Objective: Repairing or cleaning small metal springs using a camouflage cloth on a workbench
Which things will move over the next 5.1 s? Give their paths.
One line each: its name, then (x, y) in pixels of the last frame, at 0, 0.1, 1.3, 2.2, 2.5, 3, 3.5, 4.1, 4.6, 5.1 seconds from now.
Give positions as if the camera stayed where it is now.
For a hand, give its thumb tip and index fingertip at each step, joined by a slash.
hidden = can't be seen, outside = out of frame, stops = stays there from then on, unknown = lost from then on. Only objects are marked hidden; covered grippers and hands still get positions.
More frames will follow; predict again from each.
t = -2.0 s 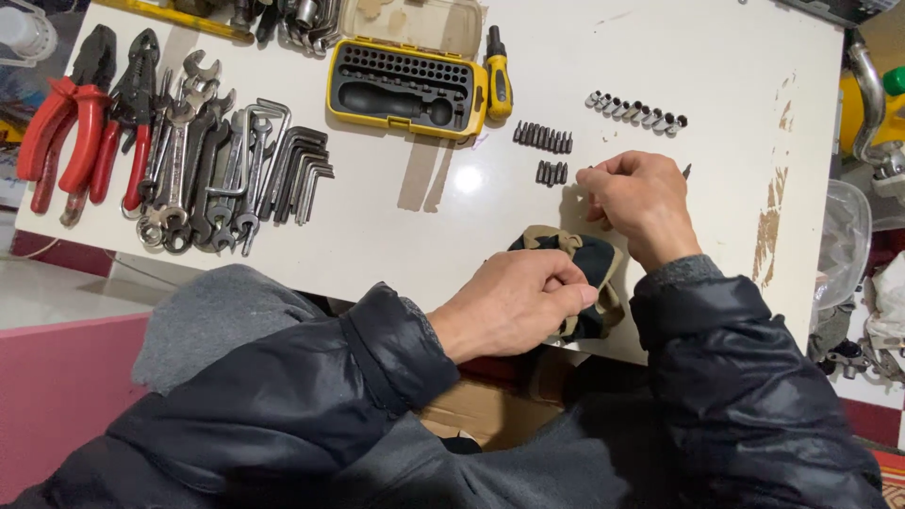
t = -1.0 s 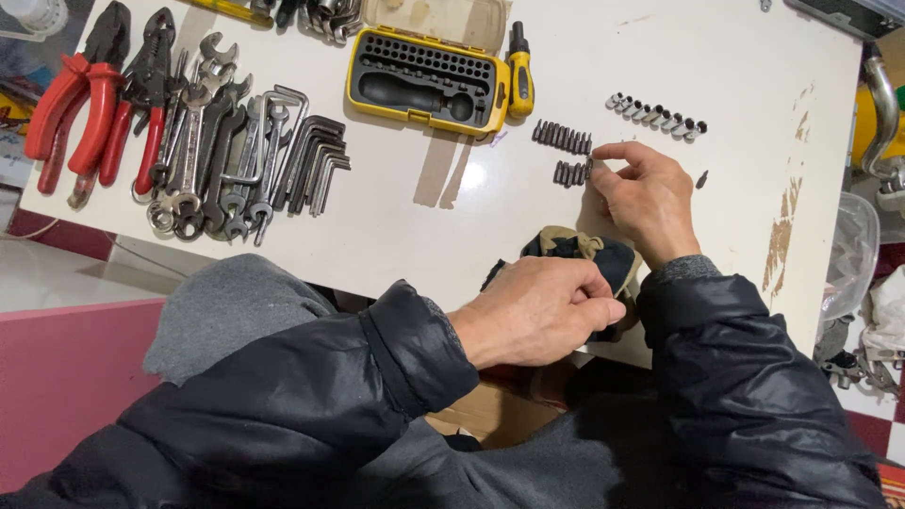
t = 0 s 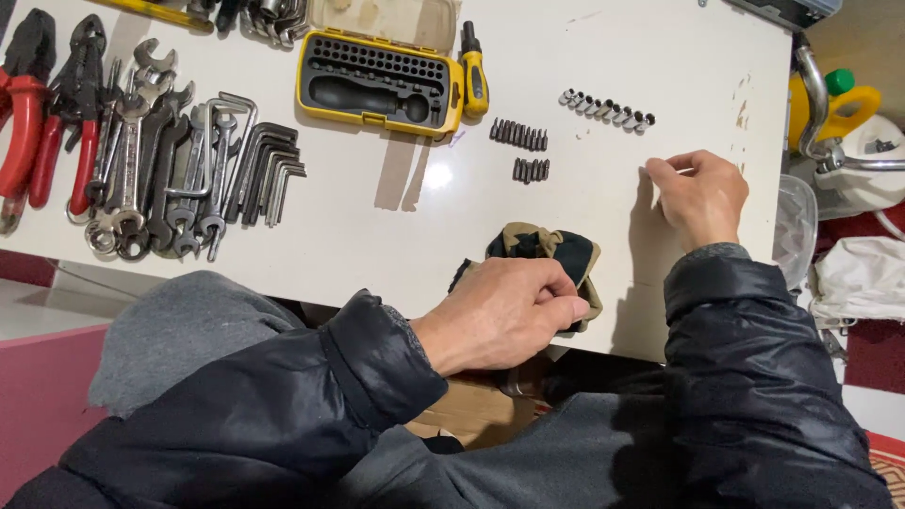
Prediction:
camouflage cloth: (552, 263) (552, 263) (552, 263) (536, 292) (568, 282) (593, 264) (586, 287) (592, 266) (587, 290) (585, 282)
small dark screwdriver bit: (651, 164) (650, 164) (591, 192) (574, 179) (576, 195) hidden hidden (578, 236) hidden hidden
left hand: (585, 303)/(567, 319) (584, 303)/(564, 316) (589, 210)/(587, 194) (560, 186)/(567, 179) (564, 197)/(569, 199) (573, 227)/(568, 214) (579, 232)/(563, 250) (568, 226)/(557, 256) (561, 246)/(553, 254) (569, 242)/(564, 271)
right hand: (655, 163)/(663, 176) (652, 168)/(659, 178) (586, 207)/(603, 174) (587, 251)/(577, 248) (622, 239)/(611, 223) (606, 232)/(586, 217) (595, 242)/(580, 254) (617, 240)/(600, 246) (588, 258)/(572, 264) (600, 242)/(591, 246)

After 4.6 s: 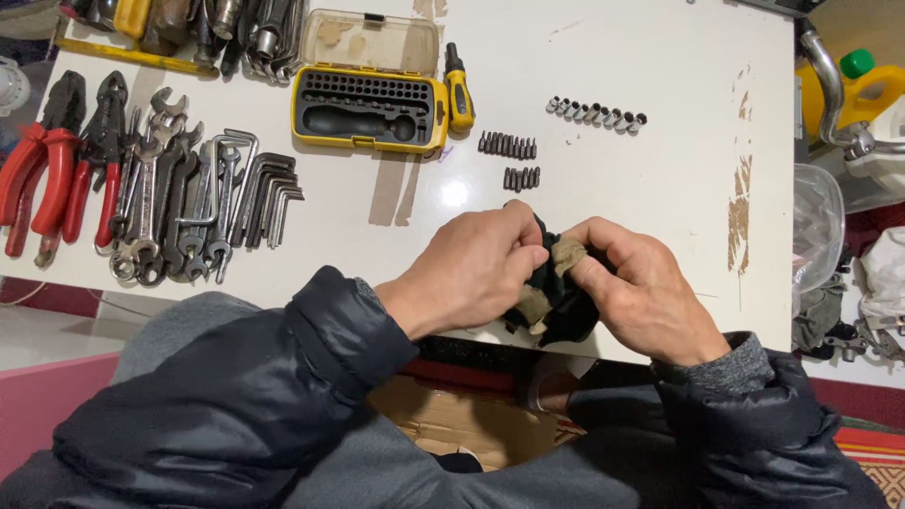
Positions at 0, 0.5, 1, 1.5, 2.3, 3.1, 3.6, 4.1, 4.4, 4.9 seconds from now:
camouflage cloth: (557, 286) (552, 277) (554, 284) (554, 280) (556, 285) (547, 287) (556, 265) (553, 282) stops
left hand: (535, 245)/(532, 254) (543, 240)/(543, 270) (543, 241)/(534, 262) (545, 246)/(536, 278) (537, 246)/(532, 254) (540, 243)/(533, 270) (539, 227)/(532, 268) (548, 242)/(530, 254) (548, 237)/(547, 265) (545, 231)/(525, 250)
right hand: (568, 256)/(554, 263) (577, 239)/(568, 244) (572, 253)/(562, 258) (567, 251)/(551, 246) (586, 247)/(568, 245) (571, 251)/(557, 246) (594, 226)/(576, 225) (573, 240)/(564, 254) (595, 242)/(575, 237) (566, 221)/(564, 246)

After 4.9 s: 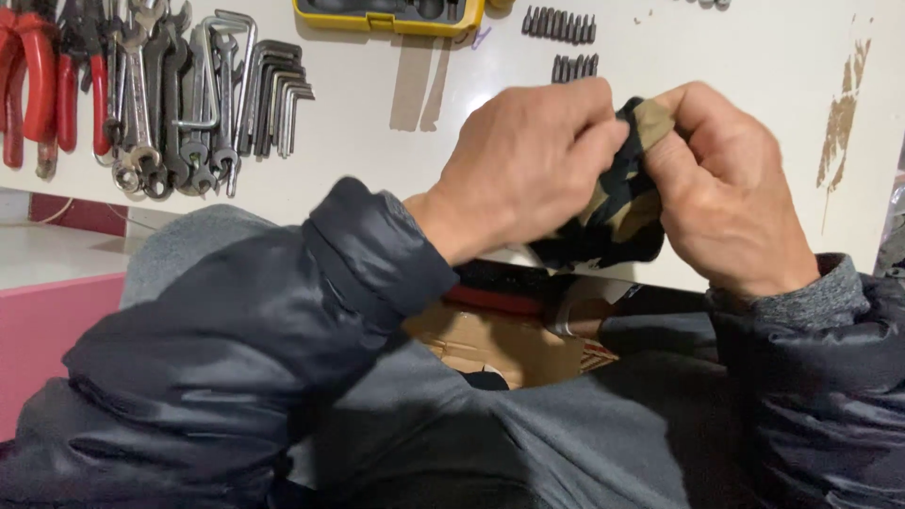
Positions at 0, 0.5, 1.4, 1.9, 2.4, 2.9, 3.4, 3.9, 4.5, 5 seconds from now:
camouflage cloth: (617, 195) (617, 193) (612, 194) (594, 198) (594, 182) (602, 182) (608, 194) (600, 191) (596, 190) (586, 199)
left hand: (614, 122)/(583, 151) (614, 122)/(589, 126) (613, 120)/(583, 126) (615, 112)/(592, 144) (606, 89)/(601, 98) (600, 87)/(617, 66) (620, 127)/(616, 150) (605, 128)/(603, 149) (598, 130)/(596, 155) (591, 134)/(582, 161)
right hand: (638, 111)/(630, 147) (639, 103)/(638, 129) (633, 126)/(635, 132) (629, 116)/(623, 129) (634, 118)/(630, 96) (656, 107)/(651, 75) (648, 115)/(639, 115) (640, 120)/(630, 104) (630, 127)/(632, 109) (618, 135)/(622, 122)

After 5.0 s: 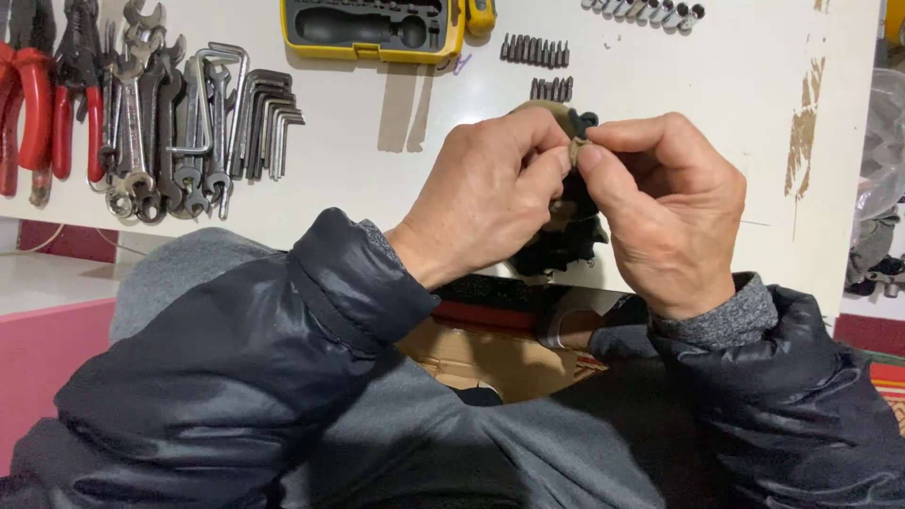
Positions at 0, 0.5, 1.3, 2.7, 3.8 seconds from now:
camouflage cloth: (563, 212) (561, 208) (565, 194) (569, 212) (564, 209)
left hand: (564, 152)/(557, 177) (563, 157)/(554, 186) (560, 150)/(553, 186) (568, 160)/(571, 199) (563, 173)/(560, 199)
right hand: (589, 152)/(592, 141) (590, 151)/(590, 143) (604, 141)/(607, 129) (606, 143)/(607, 140) (593, 158)/(593, 151)

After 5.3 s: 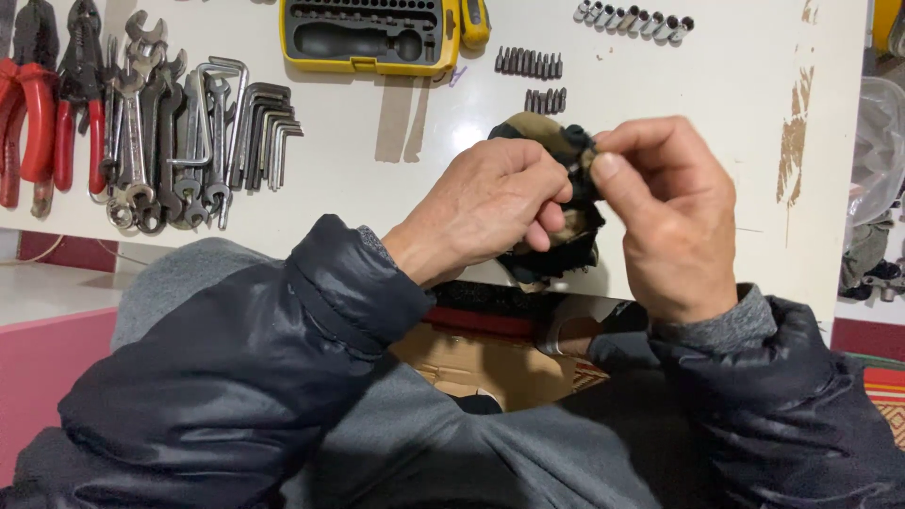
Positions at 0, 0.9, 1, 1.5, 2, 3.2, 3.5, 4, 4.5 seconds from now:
camouflage cloth: (568, 209) (565, 220) (570, 210) (572, 208) (570, 217) (559, 227) (562, 218) stops
left hand: (556, 174)/(565, 208) (562, 171)/(551, 202) (558, 174)/(559, 204) (559, 171)/(562, 201) (559, 176)/(566, 206) (560, 182)/(571, 205) (560, 181)/(571, 202) (579, 177)/(570, 207) (570, 180)/(571, 206)
right hand: (600, 160)/(603, 148) (597, 161)/(597, 153) (610, 149)/(618, 139) (611, 146)/(620, 138) (601, 158)/(608, 147) (587, 172)/(585, 164) (590, 180)/(595, 160) (601, 161)/(603, 153) (592, 165)/(596, 153)

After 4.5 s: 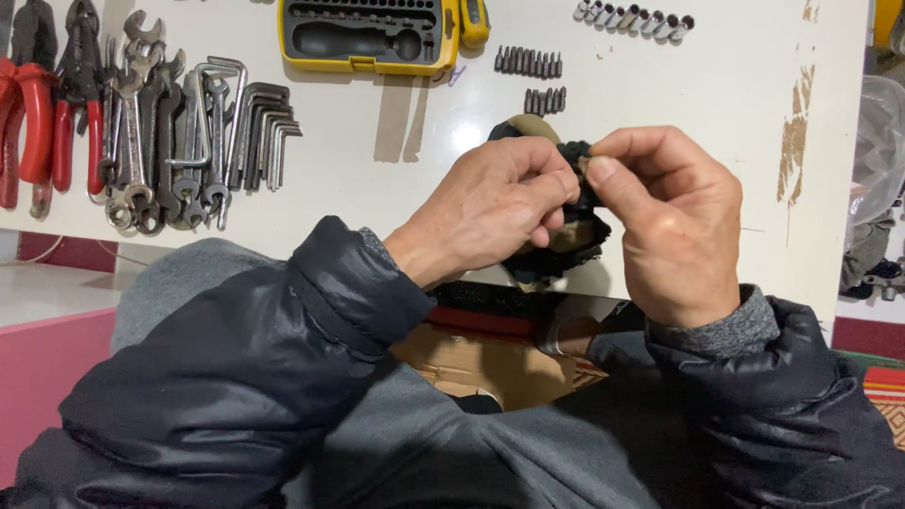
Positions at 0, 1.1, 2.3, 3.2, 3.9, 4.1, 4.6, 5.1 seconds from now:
left hand: (571, 180)/(572, 205) (562, 179)/(570, 203) (565, 180)/(572, 208) (574, 180)/(563, 210) (571, 180)/(569, 208) (566, 190)/(572, 210) (577, 192)/(567, 200) (590, 192)/(567, 194)
right hand: (593, 164)/(597, 152) (612, 165)/(618, 143) (597, 165)/(598, 155) (599, 168)/(600, 157) (604, 171)/(610, 153) (600, 169)/(603, 158) stops

